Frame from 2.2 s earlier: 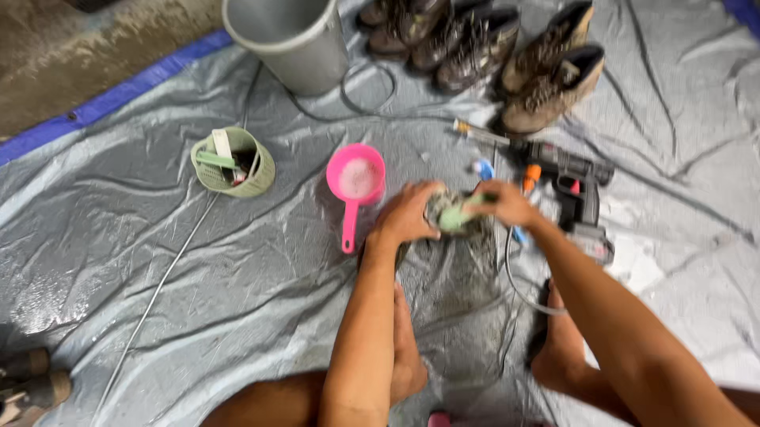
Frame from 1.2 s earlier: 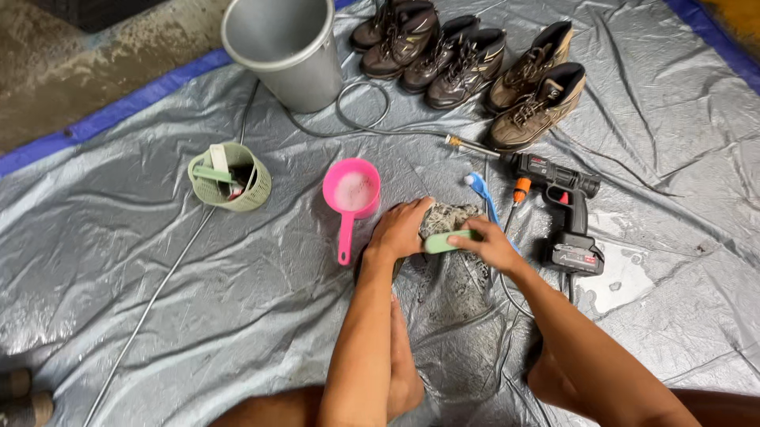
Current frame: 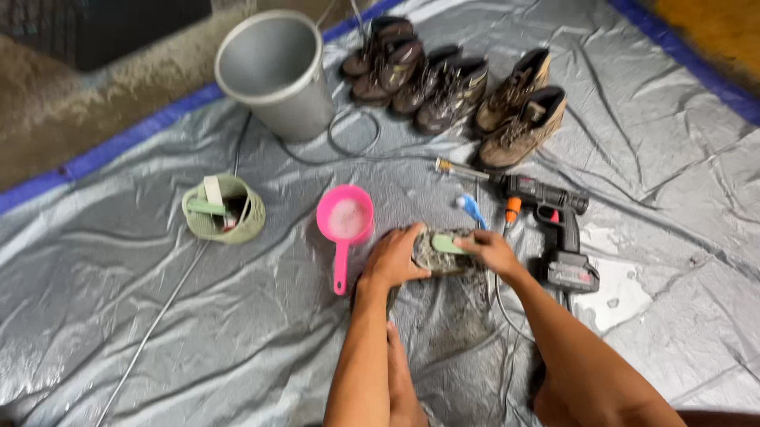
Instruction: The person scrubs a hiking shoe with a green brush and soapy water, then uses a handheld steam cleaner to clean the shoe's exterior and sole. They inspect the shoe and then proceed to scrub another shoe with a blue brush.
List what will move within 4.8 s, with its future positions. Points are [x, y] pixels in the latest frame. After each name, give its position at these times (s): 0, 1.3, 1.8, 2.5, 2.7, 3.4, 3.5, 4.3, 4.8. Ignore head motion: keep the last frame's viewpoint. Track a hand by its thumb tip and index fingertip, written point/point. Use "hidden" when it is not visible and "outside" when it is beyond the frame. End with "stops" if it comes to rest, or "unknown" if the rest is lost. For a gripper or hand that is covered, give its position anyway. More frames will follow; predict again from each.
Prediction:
green scrub brush: [452, 244] [436, 245] [435, 255] [449, 239] [442, 240] [454, 241] [449, 241] [458, 239] [442, 247]
right hand: [454, 242]/[464, 251] [434, 221]/[451, 238] [438, 259]/[440, 245] [455, 252]/[456, 234] [448, 258]/[450, 238] [459, 253]/[461, 255] [452, 257]/[453, 244] [463, 246]/[464, 238] [448, 263]/[446, 249]

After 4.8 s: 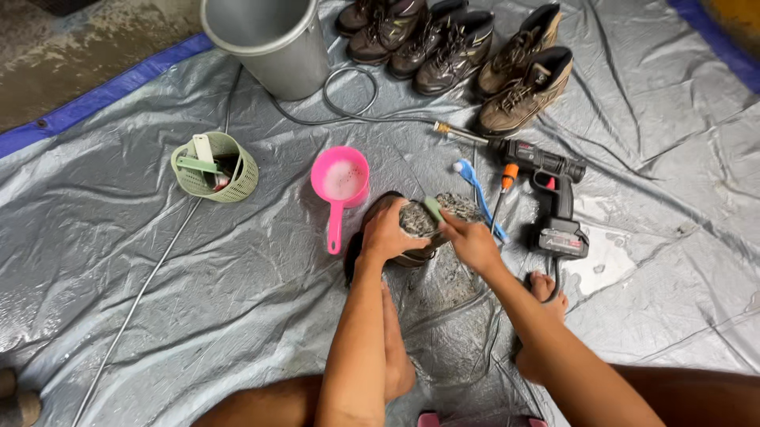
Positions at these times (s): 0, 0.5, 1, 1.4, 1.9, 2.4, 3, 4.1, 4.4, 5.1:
olive-brown hiking shoe: [430, 219] [428, 210] [434, 214] [437, 206] [430, 195] [442, 181] [439, 200] [436, 208] [434, 201] [443, 205]
green scrub brush: [435, 210] [428, 215] [425, 200] [412, 207] [494, 174] [530, 129] [489, 99] [441, 192] [440, 182] [434, 209]
left hand: [429, 246]/[408, 203] [428, 233]/[405, 199] [431, 237]/[409, 202] [420, 236]/[405, 201] [419, 230]/[392, 185] [423, 246]/[397, 184] [422, 163]/[426, 163] [409, 150]/[420, 132] [407, 153]/[411, 130] [417, 156]/[411, 135]
right hand: [441, 225]/[439, 212] [432, 234]/[431, 218] [429, 215]/[428, 201] [418, 231]/[418, 212] [477, 191]/[485, 203] [484, 142]/[499, 156] [450, 144]/[479, 140] [439, 198]/[452, 171] [437, 189]/[452, 160] [429, 218]/[436, 189]

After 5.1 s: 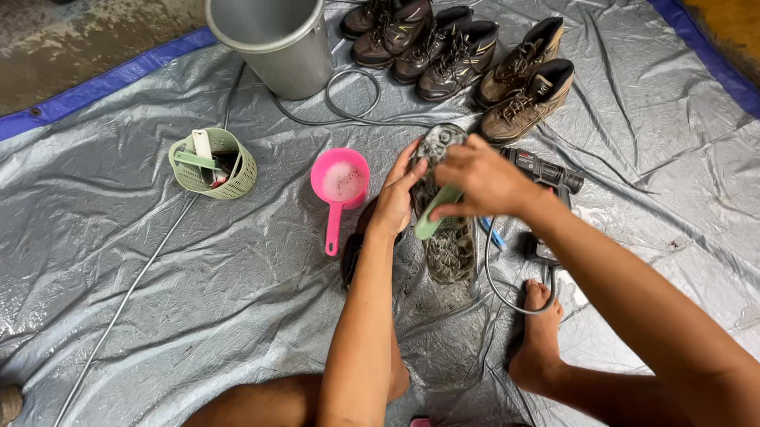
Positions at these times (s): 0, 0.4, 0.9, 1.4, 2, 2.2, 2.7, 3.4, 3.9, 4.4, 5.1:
olive-brown hiking shoe: [445, 208] [449, 210] [457, 210] [453, 213] [439, 207] [433, 203] [425, 195] [432, 190] [440, 212] [437, 210] [456, 211]
green scrub brush: [437, 211] [459, 146] [442, 160] [448, 161] [463, 192] [454, 218] [448, 229] [464, 178] [473, 143] [492, 171] [463, 145]
left hand: [423, 157]/[418, 136] [421, 162]/[417, 143] [459, 194]/[429, 146] [458, 191]/[431, 144] [438, 180]/[419, 139] [429, 175]/[409, 136] [419, 168]/[399, 131] [424, 163]/[403, 126] [441, 190]/[425, 146] [414, 180]/[404, 153] [447, 209]/[438, 184]
right hand: [431, 220]/[440, 191] [454, 149]/[480, 128] [435, 166]/[463, 141] [446, 167]/[468, 140] [456, 196]/[478, 169] [449, 226]/[468, 197] [440, 233]/[465, 208] [457, 177]/[487, 156] [466, 145]/[495, 126] [471, 191]/[468, 180] [453, 170]/[465, 169]

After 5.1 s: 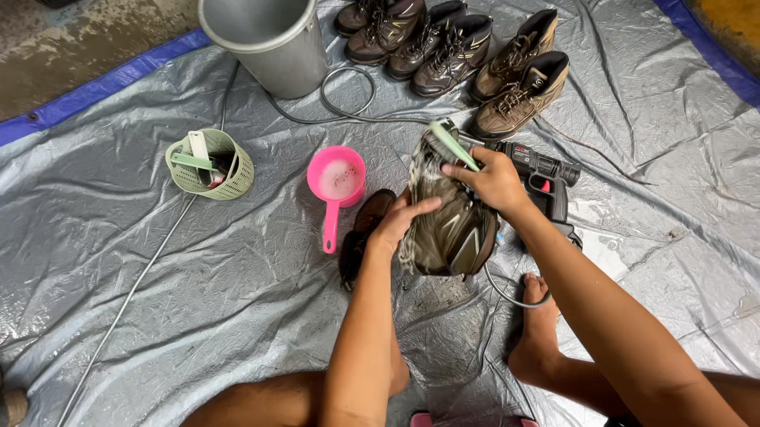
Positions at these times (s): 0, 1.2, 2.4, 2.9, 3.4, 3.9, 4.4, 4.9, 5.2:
olive-brown hiking shoe: [449, 211] [444, 226] [436, 225] [433, 237] [432, 237] [436, 206] [436, 203] [424, 197] [400, 210]
green scrub brush: [452, 146] [452, 147] [449, 172] [432, 185] [431, 190] [466, 170] [462, 168] [490, 170] [480, 199]
left hand: [439, 210]/[430, 186] [450, 211]/[426, 167] [434, 203]/[422, 175] [439, 210]/[406, 210] [433, 211]/[415, 195] [416, 199]/[404, 172] [412, 198]/[397, 172] [393, 190]/[374, 174] [397, 194]/[370, 175]
right hand: [444, 172]/[456, 170] [445, 162]/[484, 152] [460, 169]/[470, 181] [443, 184]/[457, 206] [440, 188]/[455, 213] [474, 170]/[492, 196] [467, 178]/[481, 190] [500, 176]/[508, 211] [479, 213]/[492, 231]

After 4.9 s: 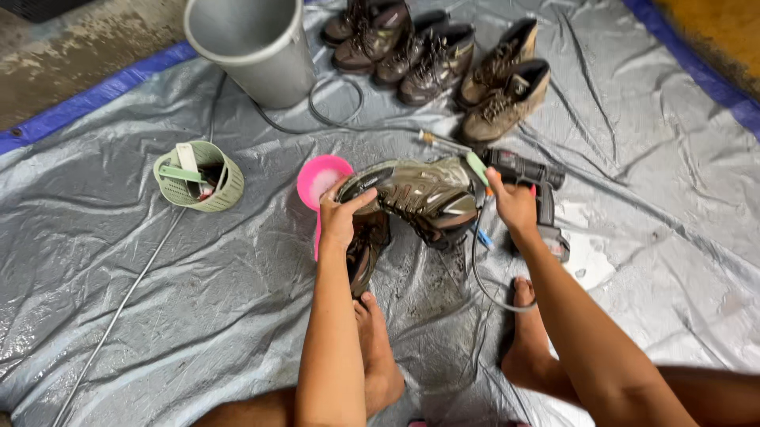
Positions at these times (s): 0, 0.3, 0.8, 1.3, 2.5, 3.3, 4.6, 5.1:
olive-brown hiking shoe: [413, 197] [390, 211] [399, 221] [396, 203] [403, 205] stops
green scrub brush: [479, 170] [470, 199] [434, 209] [442, 217] hidden [403, 164] [371, 194] [362, 194]
black cordless spray gun with hose: [531, 178] [531, 178] [531, 178] [531, 178] [503, 125] [505, 146] [568, 243] [575, 246]
left hand: [382, 191]/[364, 175] [387, 195]/[360, 176] [392, 195]/[366, 179] [381, 183]/[355, 146] [446, 203]/[423, 202] [404, 134]/[405, 142] [370, 171]/[362, 167] [360, 179]/[354, 168]
right hand: [488, 176]/[497, 210] [469, 213]/[482, 230] [438, 232]/[444, 205] [466, 209]/[473, 195] [512, 172]/[517, 174] [507, 185]/[518, 191] [568, 254]/[601, 260] [560, 253]/[589, 253]

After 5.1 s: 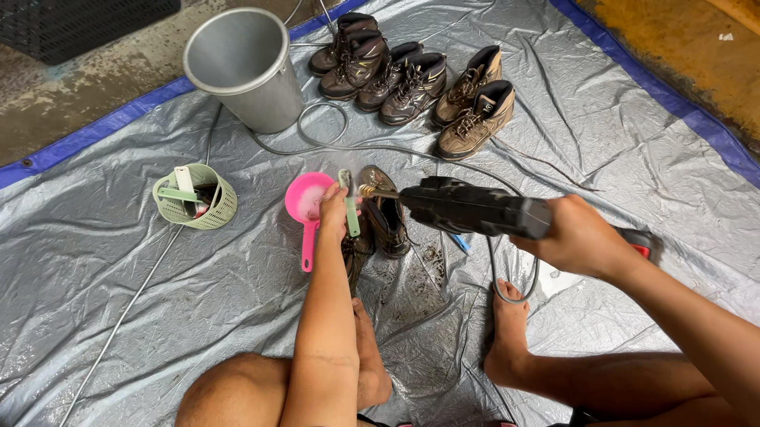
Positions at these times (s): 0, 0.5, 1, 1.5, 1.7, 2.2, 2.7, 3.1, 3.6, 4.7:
green scrub brush: [349, 204] [343, 209] [348, 213] [351, 217] [352, 218] [358, 211] [362, 205] [421, 211] [441, 234] [427, 237]
black cordless spray gun with hose: [484, 211] [481, 209] [486, 210] [489, 210] [488, 210] [482, 210] [500, 210] [542, 185] [546, 198] [493, 232]
left hand: [346, 190]/[340, 181] [334, 193]/[332, 185] [339, 189]/[341, 188] [349, 190]/[348, 190] [350, 188]/[348, 189] [355, 188]/[355, 187] [353, 181]/[361, 187] [423, 192]/[426, 194] [441, 198]/[439, 195] [375, 196]/[389, 191]
right hand: [515, 240]/[539, 238] [507, 237]/[527, 229] [523, 240]/[544, 232] [526, 238]/[542, 231] [525, 239]/[539, 228] [515, 236]/[527, 224] [536, 238]/[554, 227] [572, 210]/[600, 212] [570, 225]/[588, 222] [545, 255]/[526, 244]

